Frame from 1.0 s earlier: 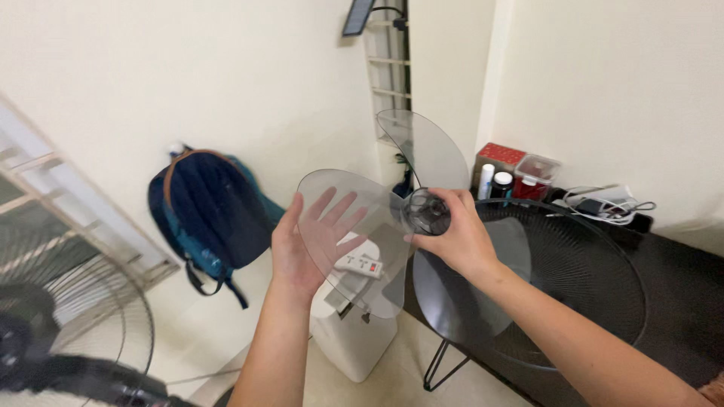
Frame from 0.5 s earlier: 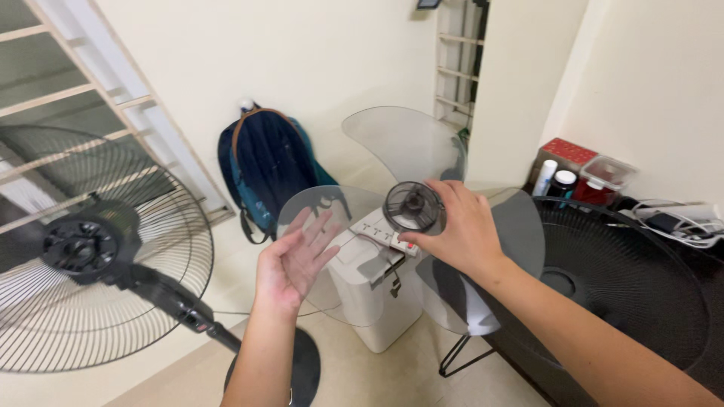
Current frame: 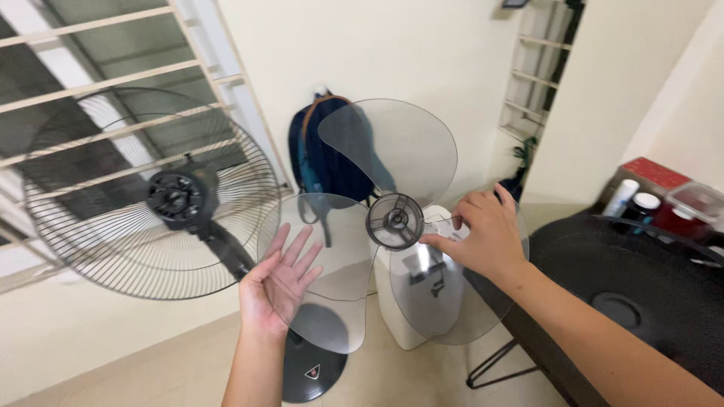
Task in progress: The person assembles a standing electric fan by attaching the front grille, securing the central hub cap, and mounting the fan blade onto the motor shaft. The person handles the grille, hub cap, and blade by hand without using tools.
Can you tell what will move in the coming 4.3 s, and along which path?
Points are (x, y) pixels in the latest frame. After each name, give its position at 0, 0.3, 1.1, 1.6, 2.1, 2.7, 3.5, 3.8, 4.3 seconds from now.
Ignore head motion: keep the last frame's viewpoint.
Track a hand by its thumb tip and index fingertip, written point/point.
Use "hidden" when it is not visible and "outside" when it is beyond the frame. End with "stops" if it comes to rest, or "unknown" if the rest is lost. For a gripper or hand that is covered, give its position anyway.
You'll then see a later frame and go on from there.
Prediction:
translucent grey three-blade fan propeller: (395, 222) (343, 226) (198, 265) (135, 288) (86, 323) (113, 294) (173, 251) (193, 248) (225, 252)
left hand: (276, 255)/(290, 225) (221, 276)/(235, 240) (41, 340)/(76, 290) outside/(34, 328) outside/(34, 361) outside/(10, 362) (33, 309)/(40, 323) (50, 295)/(62, 311) (85, 293)/(102, 309)
right hand: (425, 241)/(462, 229) (372, 245)/(409, 229) (271, 249)/(296, 222) (273, 229)/(269, 240) (175, 244)/(165, 260) (229, 177)/(187, 216) (289, 146)/(277, 189) (300, 155)/(292, 189) (257, 220)/(246, 216)

